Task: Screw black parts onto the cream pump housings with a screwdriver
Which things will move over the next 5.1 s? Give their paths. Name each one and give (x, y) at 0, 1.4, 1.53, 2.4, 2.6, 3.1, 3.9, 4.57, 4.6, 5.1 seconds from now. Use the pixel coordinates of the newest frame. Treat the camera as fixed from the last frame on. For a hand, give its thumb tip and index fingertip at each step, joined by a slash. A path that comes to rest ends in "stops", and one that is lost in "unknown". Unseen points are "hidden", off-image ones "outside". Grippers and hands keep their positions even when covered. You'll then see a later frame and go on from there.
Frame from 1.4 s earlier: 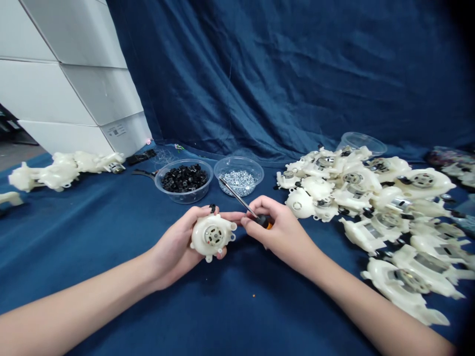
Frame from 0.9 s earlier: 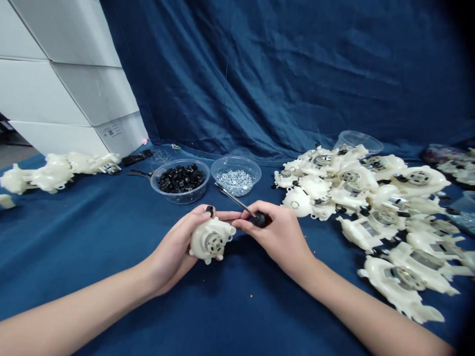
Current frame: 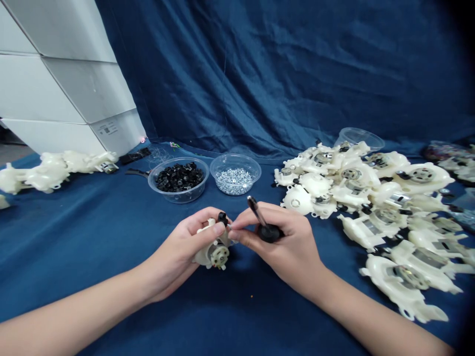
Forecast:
cream pump housing: (213, 247) (212, 245) (212, 245) (213, 249) (213, 249) (213, 249) (212, 245) (210, 234) (210, 233) (205, 233)
orange and black screwdriver: (267, 230) (266, 223) (266, 226) (265, 236) (263, 238) (263, 238) (263, 234) (262, 242) (262, 242) (262, 234)
right hand: (232, 235)/(232, 231) (233, 226)/(232, 220) (236, 226)/(230, 218) (239, 231)/(232, 223) (239, 231)/(232, 224) (238, 231)/(232, 223) (230, 233)/(229, 229) (238, 231)/(233, 232) (238, 231)/(233, 232) (231, 228)/(230, 242)

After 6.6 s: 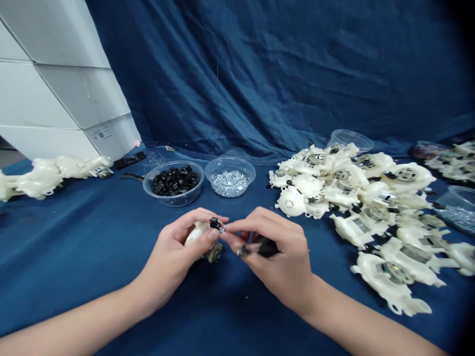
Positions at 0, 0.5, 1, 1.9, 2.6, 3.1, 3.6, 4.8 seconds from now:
cream pump housing: (203, 239) (203, 240) (204, 241) (205, 247) (202, 242) (194, 244) (200, 245) (183, 227)
orange and black screwdriver: (264, 246) (260, 237) (255, 242) (256, 247) (249, 253) (256, 244) (265, 245) (254, 221)
small black plastic part: (215, 222) (213, 220) (216, 223) (217, 227) (218, 226) (216, 236) (212, 221) (186, 201)
left hand: (220, 230)/(220, 226) (218, 227)/(219, 223) (220, 230)/(220, 231) (224, 225)/(224, 233) (221, 230)/(221, 232) (217, 244)/(225, 237) (213, 225)/(217, 227) (190, 200)/(192, 205)
right hand: (229, 237)/(224, 232) (225, 233)/(226, 225) (228, 231)/(225, 229) (230, 237)/(225, 232) (230, 236)/(226, 233) (222, 242)/(232, 258) (229, 238)/(226, 223) (252, 230)/(247, 223)

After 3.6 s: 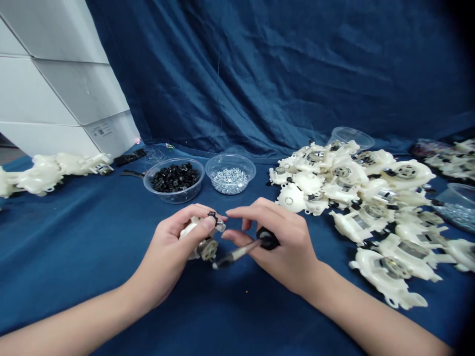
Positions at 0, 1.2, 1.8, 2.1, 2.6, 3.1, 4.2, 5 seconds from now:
cream pump housing: (200, 240) (183, 223) (202, 256) (200, 257) (188, 246) (195, 239) (190, 244) (189, 252)
orange and black screwdriver: (265, 239) (253, 218) (250, 224) (247, 227) (243, 235) stops
small black plastic part: (212, 217) (186, 197) (219, 230) (220, 235) (218, 231) (218, 224) (217, 229) (214, 232)
small silver screw: (220, 225) hidden (225, 234) (224, 233) (224, 231) (223, 228) hidden (221, 239)
left hand: (213, 220)/(217, 223) (190, 196)/(192, 201) (220, 230)/(220, 244) (219, 229)/(218, 244) (217, 242)/(219, 236) (217, 228)/(218, 229) (216, 237)/(219, 236) (214, 238)/(223, 240)
right hand: (229, 233)/(226, 218) (251, 226)/(247, 219) (227, 238)/(235, 244) (220, 241)/(235, 250) (223, 236)/(228, 260) (225, 232)/(231, 244) (221, 233)/(232, 264) (224, 227)/(223, 265)

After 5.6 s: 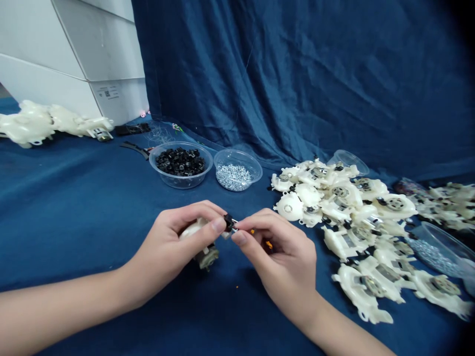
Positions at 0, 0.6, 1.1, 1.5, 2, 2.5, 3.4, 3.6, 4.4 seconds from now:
cream pump housing: (200, 240) (197, 233) (193, 236) (202, 244) (203, 237) (204, 229) (199, 214) stops
orange and black screwdriver: (255, 234) (255, 234) (255, 234) (255, 234) (255, 234) (255, 234) (279, 224) (280, 225) (287, 227)
small black plastic part: (228, 222) (226, 223) (226, 230) (232, 224) (229, 223) (226, 219) (213, 197) (215, 195) (216, 208)
small silver screw: (235, 226) (232, 225) (234, 227) (233, 224) (232, 221) (232, 218) (218, 197) (218, 197) (222, 210)
left hand: (227, 224)/(228, 237) (226, 233)/(226, 227) (227, 240)/(223, 233) (219, 208)/(224, 223) (232, 230)/(226, 239) (233, 228)/(228, 227) (223, 202)/(218, 208) (221, 197)/(215, 204) (224, 212)/(224, 212)
right hand: (233, 235)/(235, 232) (235, 228)/(233, 233) (232, 233)/(229, 226) (238, 220)/(232, 218) (238, 226)/(229, 219) (236, 225)/(229, 211) (290, 237)/(283, 219) (291, 239)/(282, 217) (293, 239)/(293, 229)

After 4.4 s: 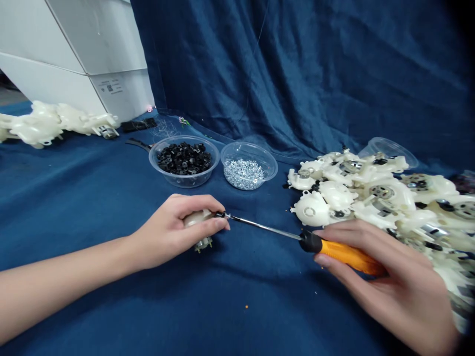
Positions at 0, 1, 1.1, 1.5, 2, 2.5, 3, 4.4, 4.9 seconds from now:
cream pump housing: (200, 223) (196, 227) (194, 230) (191, 229) (193, 224) (192, 217) (184, 216) (176, 217) (172, 206)
orange and black screwdriver: (310, 241) (306, 252) (312, 248) (308, 253) (308, 248) (302, 242) (304, 244) (304, 237) (281, 227)
small black plastic part: (220, 215) (218, 220) (218, 224) (214, 223) (217, 216) (216, 208) (212, 210) (207, 210) (197, 191)
left hand: (229, 221)/(230, 219) (221, 231)/(225, 221) (220, 233)/(224, 225) (219, 234)/(223, 226) (223, 228)/(228, 218) (223, 218)/(229, 206) (220, 222)/(221, 210) (213, 219)/(217, 209) (204, 198)/(211, 188)
right hand: (319, 256)/(319, 244) (308, 270)/(320, 252) (317, 259)/(319, 247) (314, 272)/(331, 258) (315, 264)/(320, 246) (309, 265)/(317, 245) (320, 255)/(311, 243) (319, 254)/(322, 239) (300, 243)/(299, 230)

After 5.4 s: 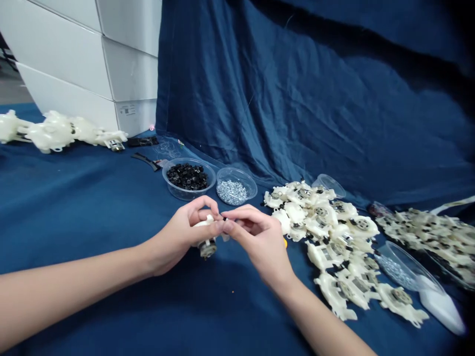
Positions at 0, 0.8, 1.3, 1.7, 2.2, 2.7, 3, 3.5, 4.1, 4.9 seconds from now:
cream pump housing: (208, 235) (215, 223) (214, 226) (215, 231) (217, 236) (215, 243) (215, 244) (213, 242) (210, 225) (211, 224)
orange and black screwdriver: (273, 237) (273, 237) (273, 237) (273, 237) (273, 237) (273, 237) (273, 237) (273, 237) (266, 234) (258, 244)
small black plastic part: (223, 219) (234, 218) (232, 221) (234, 220) (230, 221) (225, 227) (224, 226) (223, 223) (215, 206) (214, 205)
left hand: (228, 228)/(217, 220) (223, 205)/(231, 209) (230, 218)/(228, 212) (231, 231)/(230, 220) (228, 223)/(230, 223) (226, 227)/(227, 235) (226, 228)/(225, 234) (228, 224)/(225, 231) (218, 208)/(219, 213) (219, 208)/(217, 209)
right hand: (219, 224)/(218, 216) (239, 219)/(236, 208) (232, 231)/(234, 221) (233, 228)/(239, 221) (231, 229)/(234, 220) (226, 231)/(226, 227) (226, 232)/(227, 228) (229, 228)/(230, 213) (273, 246)/(273, 235) (270, 259)/(264, 241)

